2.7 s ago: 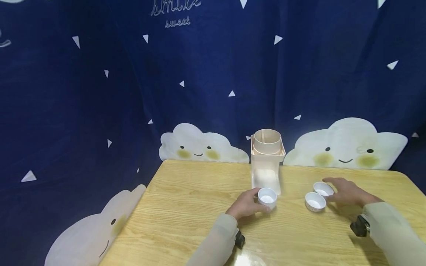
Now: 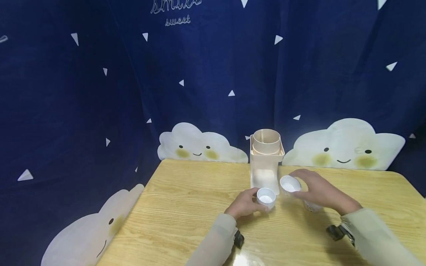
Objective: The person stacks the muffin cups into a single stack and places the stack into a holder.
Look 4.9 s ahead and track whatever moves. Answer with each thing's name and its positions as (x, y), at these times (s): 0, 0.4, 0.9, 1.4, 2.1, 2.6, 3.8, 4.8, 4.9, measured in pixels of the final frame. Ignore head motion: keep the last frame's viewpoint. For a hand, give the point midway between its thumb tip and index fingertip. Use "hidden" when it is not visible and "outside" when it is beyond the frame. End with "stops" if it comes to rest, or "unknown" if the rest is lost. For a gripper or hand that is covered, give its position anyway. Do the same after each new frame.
white muffin cup: (290, 185) (279, 188) (269, 191) (268, 192) (268, 194) stops
right hand: (291, 184) (279, 186) (270, 191) (269, 192) (268, 194) (269, 193) (293, 188) (313, 197) (314, 198)

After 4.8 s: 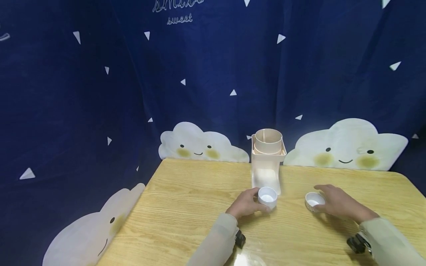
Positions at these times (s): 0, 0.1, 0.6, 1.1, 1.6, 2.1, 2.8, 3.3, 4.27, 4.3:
white muffin cup: (315, 201) (315, 201) (315, 200) (315, 200) (313, 197) (307, 195) (292, 189) (278, 185) (270, 190) (269, 190)
right hand: (315, 197) (315, 198) (315, 199) (315, 199) (313, 197) (306, 195) (292, 188) (278, 183) (270, 192) (270, 192)

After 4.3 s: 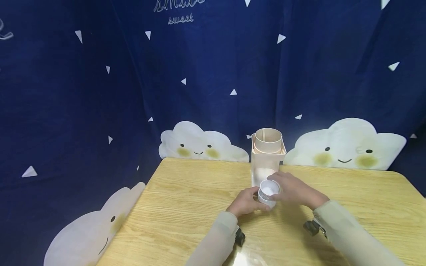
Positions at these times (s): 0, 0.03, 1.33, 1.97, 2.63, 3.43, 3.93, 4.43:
white muffin cup stack: (268, 201) (268, 201) (267, 200) (256, 200) (246, 201) (244, 193) (243, 183) (236, 163)
white muffin cup: (270, 189) (269, 189) (267, 195) (256, 195) (246, 197) (244, 187) (243, 179) (236, 159)
left hand: (270, 201) (270, 201) (271, 202) (259, 202) (250, 204) (247, 195) (245, 185) (239, 162)
right hand: (269, 190) (270, 191) (278, 184) (270, 186) (264, 186) stops

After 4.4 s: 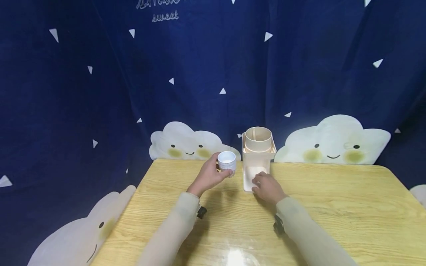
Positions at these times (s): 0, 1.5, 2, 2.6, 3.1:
white muffin cup stack: (227, 163) (262, 117) (265, 125) (264, 128) (263, 136)
white muffin cup: (227, 159) (262, 112) (265, 121) (264, 124) hidden
left hand: (229, 162) (265, 113) (267, 123) (265, 128) (265, 127)

